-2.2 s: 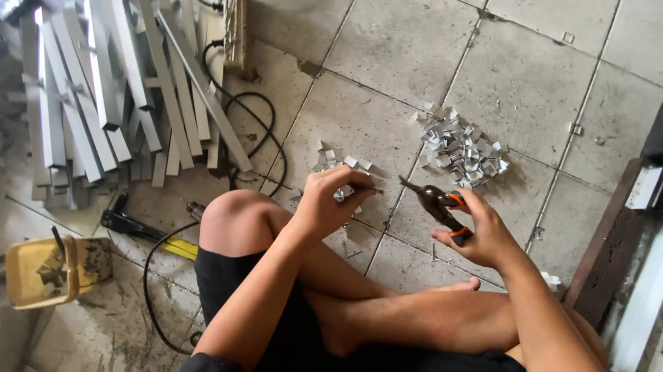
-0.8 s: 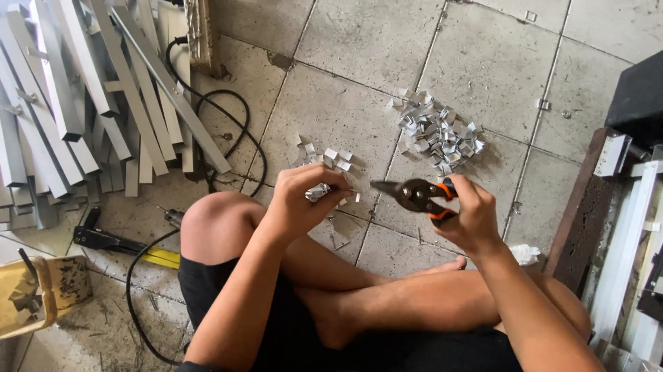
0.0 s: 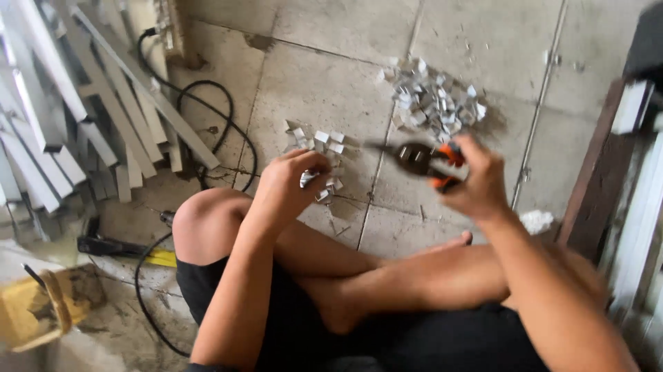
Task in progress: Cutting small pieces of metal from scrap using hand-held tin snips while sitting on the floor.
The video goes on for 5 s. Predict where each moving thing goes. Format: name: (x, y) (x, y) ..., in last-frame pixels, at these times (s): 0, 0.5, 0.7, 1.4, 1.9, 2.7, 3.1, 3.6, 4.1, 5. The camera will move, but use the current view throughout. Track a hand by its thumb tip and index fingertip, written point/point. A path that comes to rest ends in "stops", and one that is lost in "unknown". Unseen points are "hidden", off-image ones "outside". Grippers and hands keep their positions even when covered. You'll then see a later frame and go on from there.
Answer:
tin snips with orange and black handles: (416, 159) (497, 108) (489, 103) (455, 111) (418, 143) (388, 179) (391, 176) (550, 101) (541, 88) (525, 85)
small aluminium angle piece: hidden hidden hidden (378, 138) (363, 149) (337, 175) (338, 178) hidden hidden hidden
left hand: (326, 178)/(327, 171) (345, 156)/(339, 144) (373, 129)/(369, 120) (378, 146)/(383, 134) (363, 152)/(362, 137) (333, 177)/(323, 163) (339, 178)/(325, 162) (358, 159)/(357, 138) (426, 144)/(437, 101) (415, 182)/(420, 171)
right hand: (431, 172)/(441, 152) (476, 138)/(507, 126) (470, 134)/(498, 122) (451, 144)/(473, 132) (424, 177)/(449, 133) (409, 198)/(420, 154) (420, 183)/(424, 159) (500, 135)/(540, 117) (488, 122)/(534, 103) (483, 128)/(532, 104)

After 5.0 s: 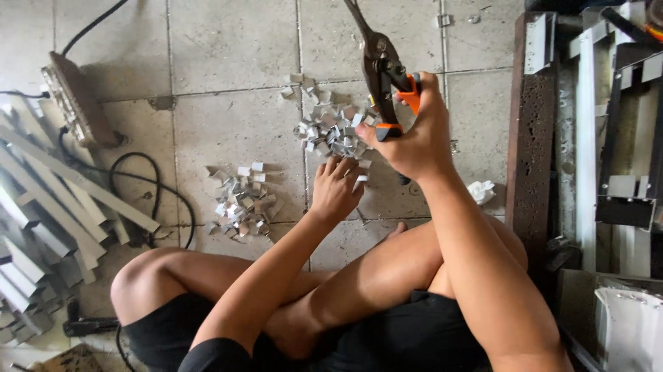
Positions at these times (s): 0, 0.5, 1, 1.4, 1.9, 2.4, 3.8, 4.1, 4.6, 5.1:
tin snips with orange and black handles: (382, 72) (335, 150) (318, 193) (321, 199) (323, 193) (323, 199) (336, 126) (313, 171) (329, 177) (328, 182)
small aluminium angle piece: hidden (294, 195) (230, 206) (226, 214) (220, 215) (230, 217) hidden hidden hidden hidden
small aluminium angle piece: hidden hidden hidden hidden hidden hidden (310, 181) (249, 187) (238, 203) (246, 207)
left hand: (362, 182)/(362, 170) (293, 197)/(292, 191) (228, 203)/(228, 203) (226, 208)/(225, 208) (219, 214)/(223, 213) (234, 211)/(234, 210) (309, 183)/(319, 171) (254, 191)/(224, 163) (244, 205)/(220, 175) (251, 208)/(228, 177)
right hand: (362, 127)/(396, 90) (355, 193)/(361, 129) (332, 217)/(331, 160) (342, 211)/(334, 176) (352, 191)/(338, 169) (349, 201)/(338, 180) (353, 155)/(374, 128) (340, 198)/(346, 142) (359, 186)/(354, 156) (354, 192)/(349, 165)

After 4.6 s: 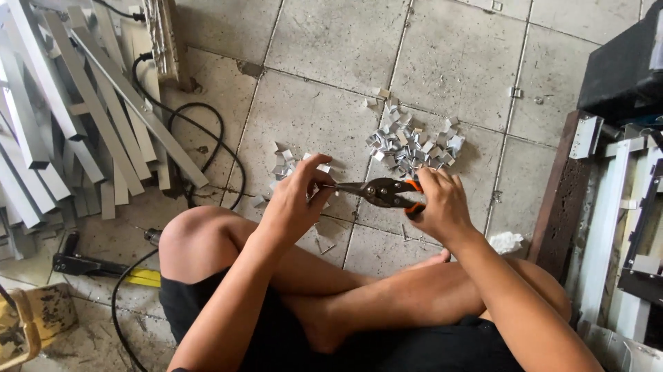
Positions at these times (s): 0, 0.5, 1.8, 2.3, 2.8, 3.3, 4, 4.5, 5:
tin snips with orange and black handles: (382, 192) (385, 196) (476, 133) (447, 128) (439, 132) (397, 171) (378, 202) (378, 202) (472, 138)
small aluminium angle piece: hidden hidden hidden (366, 159) (352, 161) (336, 171) (328, 193) (330, 200) hidden
left hand: (329, 190)/(328, 155) (337, 195)/(336, 160) (359, 163)/(353, 160) (369, 163)/(360, 155) (358, 167)/(358, 161) (339, 176)/(334, 168) (333, 195)/(326, 190) (338, 204)/(329, 200) (312, 181)/(310, 177)
right hand: (408, 208)/(414, 182) (405, 212)/(413, 187) (451, 154)/(484, 144) (438, 159)/(466, 145) (432, 165)/(463, 148) (401, 202)/(425, 164) (391, 213)/(389, 191) (391, 201)/(388, 188) (447, 164)/(481, 148)

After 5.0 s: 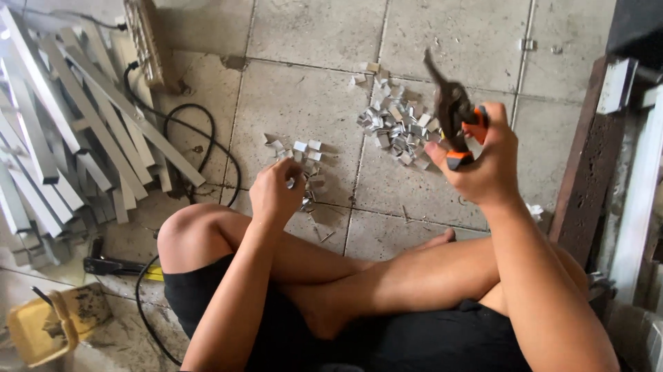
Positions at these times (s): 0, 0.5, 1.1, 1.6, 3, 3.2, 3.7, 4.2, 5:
tin snips with orange and black handles: (454, 112) (465, 90) (419, 108) (403, 119) (376, 176) (385, 162) (373, 175) (465, 109) (380, 159)
small aluminium angle piece: hidden hidden (358, 138) (358, 133) (305, 170) (304, 167) (310, 173) hidden hidden
small aluminium angle piece: hidden hidden hidden hidden (352, 162) (352, 162) (352, 162) (352, 162) (327, 166)
left hand: (302, 178)/(300, 173) (356, 132)/(360, 121) (359, 138)/(354, 135) (355, 133)/(356, 129) (293, 164)/(297, 166) (295, 163)/(299, 166) (302, 167)/(307, 170) (321, 177)/(314, 156) (324, 168)/(317, 134)
right hand: (430, 144)/(465, 122) (436, 130)/(478, 109) (416, 147)/(448, 122) (407, 158)/(435, 132) (409, 188)/(408, 170) (416, 175)/(415, 157) (407, 178)/(406, 160) (457, 134)/(476, 121) (398, 189)/(422, 141)

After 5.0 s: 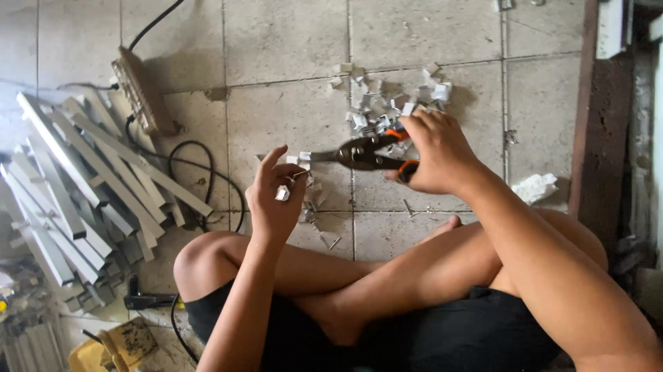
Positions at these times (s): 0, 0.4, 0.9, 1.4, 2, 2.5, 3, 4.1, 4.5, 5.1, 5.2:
tin snips with orange and black handles: (360, 154) (357, 169) (355, 171) (351, 165) (425, 86) (391, 96) (350, 167) (368, 178) (393, 116) (440, 75) (434, 77)
small aluminium angle piece: (300, 174) (291, 181) (284, 186) (283, 187) hidden hidden hidden hidden hidden hidden hidden
small aluminium angle piece: (336, 83) (336, 83) (336, 83) (336, 83) (330, 98) (324, 113) (277, 175) (282, 202) hidden hidden hidden
left hand: (300, 176)/(282, 146) (292, 178)/(267, 156) (286, 184)/(262, 165) (287, 186)/(265, 163) (330, 90)/(313, 87) (320, 118)/(330, 108) (286, 177)/(276, 173) (288, 200)/(278, 195) (279, 207)/(281, 199) (342, 81)/(334, 73) (339, 79)/(337, 75)
right hand: (383, 181)/(402, 127) (396, 178)/(386, 140) (388, 169)/(380, 138) (393, 161)/(388, 142) (399, 119)/(432, 95) (395, 132)/(421, 103) (371, 185)/(376, 135) (380, 166)/(379, 143) (400, 135)/(417, 106) (421, 114)/(459, 85) (421, 114)/(457, 85)

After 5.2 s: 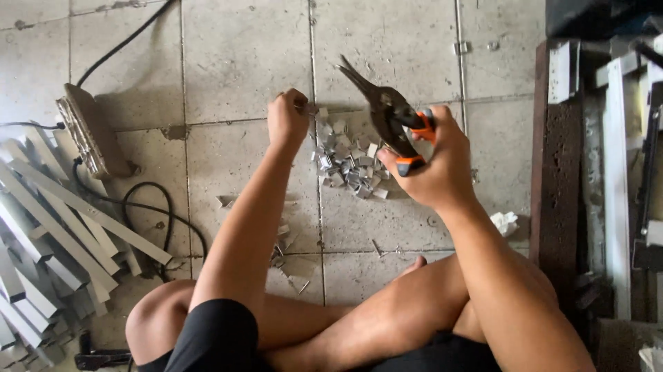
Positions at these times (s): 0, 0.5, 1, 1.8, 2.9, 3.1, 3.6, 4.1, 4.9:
tin snips with orange and black handles: (392, 117) (352, 143) (314, 215) (324, 228) (379, 130) (369, 136) (358, 141) (331, 205) (337, 227)
small aluminium angle piece: (310, 107) (273, 198) (223, 238) (206, 271) hidden hidden hidden hidden hidden
small aluminium angle piece: hidden hidden (300, 118) (300, 118) hidden hidden (310, 129) (225, 239) (187, 282)
left hand: (306, 108)/(305, 103) (267, 195)/(276, 192) (243, 232)/(229, 229) (232, 259)/(218, 261) (297, 121)/(296, 108) (319, 118)/(323, 107) (314, 130)/(315, 123) (244, 228)/(234, 217) (227, 254)/(221, 261)
right hand: (382, 152)/(414, 125) (370, 172)/(388, 140) (336, 239)/(343, 187) (349, 232)/(339, 201) (370, 170)/(406, 138) (370, 171)/(396, 142) (364, 176)/(387, 147) (351, 228)/(359, 177) (374, 226)/(361, 191)

